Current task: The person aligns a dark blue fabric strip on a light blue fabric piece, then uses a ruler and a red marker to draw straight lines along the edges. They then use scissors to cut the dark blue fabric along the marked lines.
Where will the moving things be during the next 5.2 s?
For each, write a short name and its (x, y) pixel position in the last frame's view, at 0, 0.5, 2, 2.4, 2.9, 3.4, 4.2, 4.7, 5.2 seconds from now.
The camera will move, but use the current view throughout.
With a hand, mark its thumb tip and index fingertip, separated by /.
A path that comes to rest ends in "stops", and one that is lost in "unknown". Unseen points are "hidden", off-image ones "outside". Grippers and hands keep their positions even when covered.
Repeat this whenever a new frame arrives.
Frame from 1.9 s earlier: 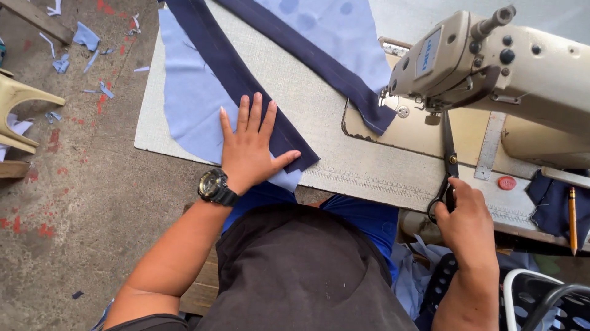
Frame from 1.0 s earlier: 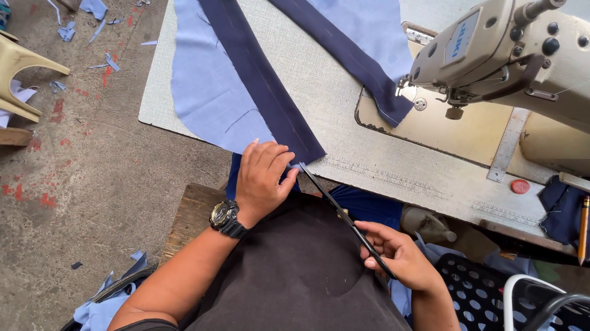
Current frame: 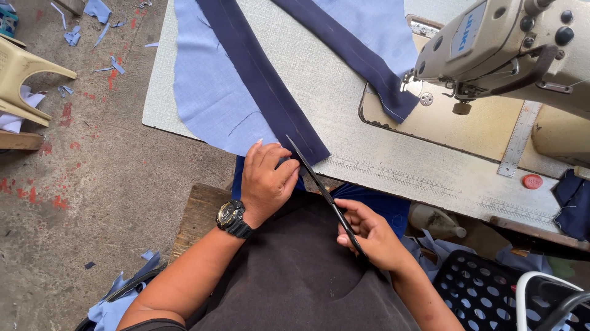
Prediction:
black-handled tailor scissors: (326, 195) (321, 188) (317, 183) (311, 175) (303, 166) (292, 151) (295, 158) stops
light blue fabric piece with navy strip: (236, 85) (234, 86) (243, 96) (244, 99) (244, 100) (242, 103) (250, 117) (247, 120) (246, 122)
left hand: (294, 163)/(295, 166) (296, 167)/(295, 171) (300, 174)/(298, 174) (303, 180)/(300, 181) (300, 185)/(298, 186) (301, 188)/(297, 189) (293, 186)/(291, 163) (281, 164)/(276, 139) (279, 163)/(272, 135)
right hand: (337, 238)/(334, 202) (334, 233)/(330, 197) (328, 226)/(325, 191) (324, 219)/(321, 185) (315, 210)/(313, 177) (301, 193)/(302, 160) (305, 203)/(304, 170) stops

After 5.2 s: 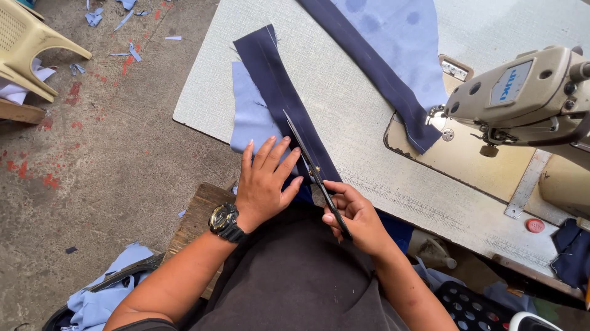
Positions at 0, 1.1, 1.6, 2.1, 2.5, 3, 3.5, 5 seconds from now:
black-handled tailor scissors: (314, 172) (301, 156) (300, 156) (296, 147) (297, 148) (291, 140) (285, 118) (347, 183)
light blue fabric piece with navy strip: (276, 132) (276, 138) (278, 141) (277, 140) (275, 140) (274, 141) (274, 140) (281, 111)
left hand: (302, 176)/(299, 149) (300, 185)/(299, 162) (297, 185)/(297, 161) (297, 185)/(297, 164) (295, 185)/(296, 164) (294, 186)/(295, 165) (292, 186)/(295, 166) (25, 116)/(36, 116)
right hand: (324, 217)/(324, 183) (308, 200)/(310, 168) (308, 199)/(309, 167) (301, 188)/(303, 159) (302, 192)/(305, 160) (295, 179)/(299, 152) (285, 156)/(292, 131) (354, 232)/(356, 195)

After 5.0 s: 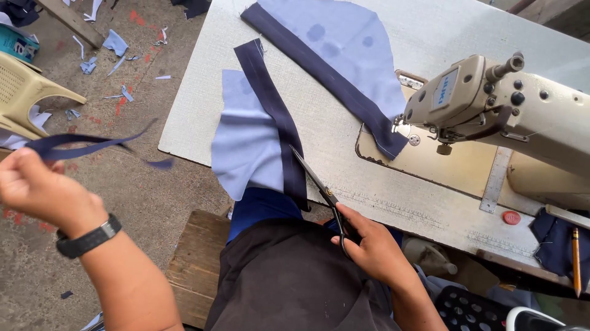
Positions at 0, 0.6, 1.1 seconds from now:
black-handled tailor scissors: (327, 194) (429, 219) (467, 186)
light blue fabric piece with navy strip: (260, 133) (266, 127) (286, 106)
left hand: (26, 157)/(35, 156) (311, 183)/(308, 184) (318, 125)/(316, 132)
right hand: (338, 240)/(337, 205) (437, 275)/(441, 238) (450, 217)/(467, 202)

